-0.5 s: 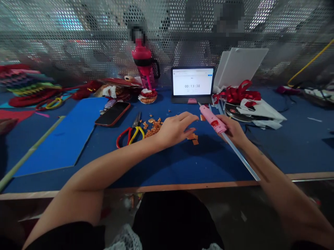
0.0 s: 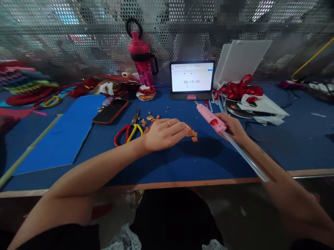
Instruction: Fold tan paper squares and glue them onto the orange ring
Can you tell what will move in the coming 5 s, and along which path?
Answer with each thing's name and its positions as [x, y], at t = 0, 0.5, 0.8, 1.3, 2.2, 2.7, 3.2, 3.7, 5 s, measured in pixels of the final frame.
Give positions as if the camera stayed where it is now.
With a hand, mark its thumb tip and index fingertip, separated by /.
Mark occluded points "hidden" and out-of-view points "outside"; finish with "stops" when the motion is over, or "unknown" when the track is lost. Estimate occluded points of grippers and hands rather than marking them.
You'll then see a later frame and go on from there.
pink hot glue gun: [212, 119] [206, 118] [210, 131] [205, 138] [201, 136] [200, 136] [199, 136] [199, 136] [187, 131]
tan paper square: [188, 130] [178, 144] stops
left hand: [186, 132]/[186, 132] [175, 150]/[175, 149] [179, 166]/[178, 152] [181, 170]/[179, 154] stops
right hand: [214, 130]/[211, 119] [201, 128]/[201, 128] [203, 139]/[204, 137] [203, 146]/[208, 142] [201, 141]/[202, 137] [199, 141]/[202, 138] [199, 143]/[201, 138] [201, 142]/[203, 137] [191, 140]/[189, 138]

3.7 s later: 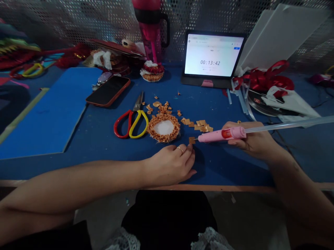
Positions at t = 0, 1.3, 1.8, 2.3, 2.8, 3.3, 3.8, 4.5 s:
pink hot glue gun: [224, 135] [218, 130] [244, 103] [231, 106] stops
right hand: [228, 143]/[225, 135] [218, 141]/[211, 136] [250, 105]/[237, 115] [230, 107]/[230, 118] [236, 136]/[241, 133] [199, 143]/[198, 140] [198, 142]/[195, 141] [198, 143]/[198, 143]

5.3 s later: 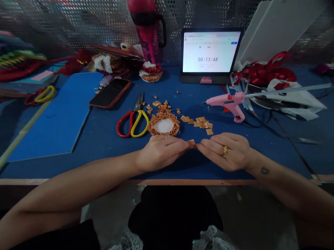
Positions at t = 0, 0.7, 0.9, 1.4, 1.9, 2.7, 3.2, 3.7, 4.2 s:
left hand: [186, 148]/[187, 146] [185, 149]/[189, 148] [186, 149]/[190, 148] [187, 150]/[191, 148] [187, 149]/[191, 148] [186, 150]/[194, 147] [185, 150]/[195, 145] stops
right hand: [205, 149]/[199, 148] [203, 143]/[200, 139] [198, 144]/[196, 139] [198, 143]/[196, 142] [200, 146]/[196, 146] [197, 150]/[194, 149] [195, 149]/[193, 148] stops

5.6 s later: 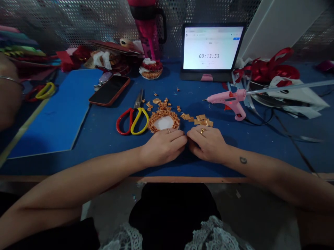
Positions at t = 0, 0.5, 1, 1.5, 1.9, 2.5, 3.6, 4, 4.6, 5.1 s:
pink hot glue gun: [230, 99] [230, 99] [230, 99] [230, 99] [230, 99] [230, 99] [232, 99] [235, 119] [226, 122] [227, 122]
tan paper square: hidden [189, 136] [188, 137] [189, 138] [189, 139] [189, 140] [185, 130] stops
left hand: [186, 143]/[183, 144] [185, 140]/[188, 139] [183, 141]/[188, 139] [182, 143]/[183, 146] [184, 144]/[184, 145] [184, 143]/[187, 141] [181, 132]/[181, 132] stops
right hand: [191, 141]/[190, 140] [193, 139]/[192, 139] [194, 141]/[191, 140] [192, 143]/[191, 146] [194, 145]/[192, 147] [196, 143]/[194, 143] [225, 109]/[229, 108] [226, 132]/[221, 126] [221, 135]/[212, 124] [222, 135]/[214, 122]

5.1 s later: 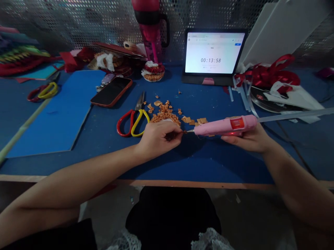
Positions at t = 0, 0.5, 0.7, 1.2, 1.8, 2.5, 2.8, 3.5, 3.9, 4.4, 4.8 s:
pink hot glue gun: [229, 126] [230, 126] [232, 125] [238, 123] [230, 129] stops
right hand: [223, 139]/[215, 127] [224, 140]/[221, 133] [226, 138]/[224, 132] [229, 136]/[224, 127] [223, 139]/[227, 135] [226, 138]/[232, 136] [225, 139]/[231, 136] [226, 139]/[232, 136] [226, 140]/[232, 137] [224, 139]/[229, 136] [226, 140]/[230, 134]

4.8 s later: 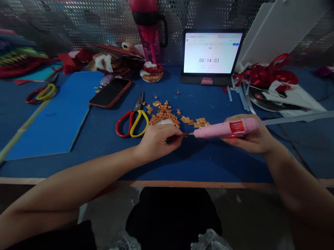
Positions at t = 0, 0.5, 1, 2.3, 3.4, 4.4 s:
pink hot glue gun: [229, 128] [241, 114] [238, 101] stops
tan paper square: [186, 135] [186, 135] [186, 137] [190, 143] [191, 141] [167, 104]
left hand: [180, 135]/[182, 136] [181, 137]/[183, 137] [182, 139]/[185, 138] [186, 147]/[189, 146] [185, 144]/[190, 141] [166, 109]/[165, 109]
right hand: [225, 140]/[228, 134] [230, 125]/[230, 120] [230, 108]/[236, 113] [196, 146]/[193, 144] [196, 145]/[196, 144] [204, 135]/[208, 136]

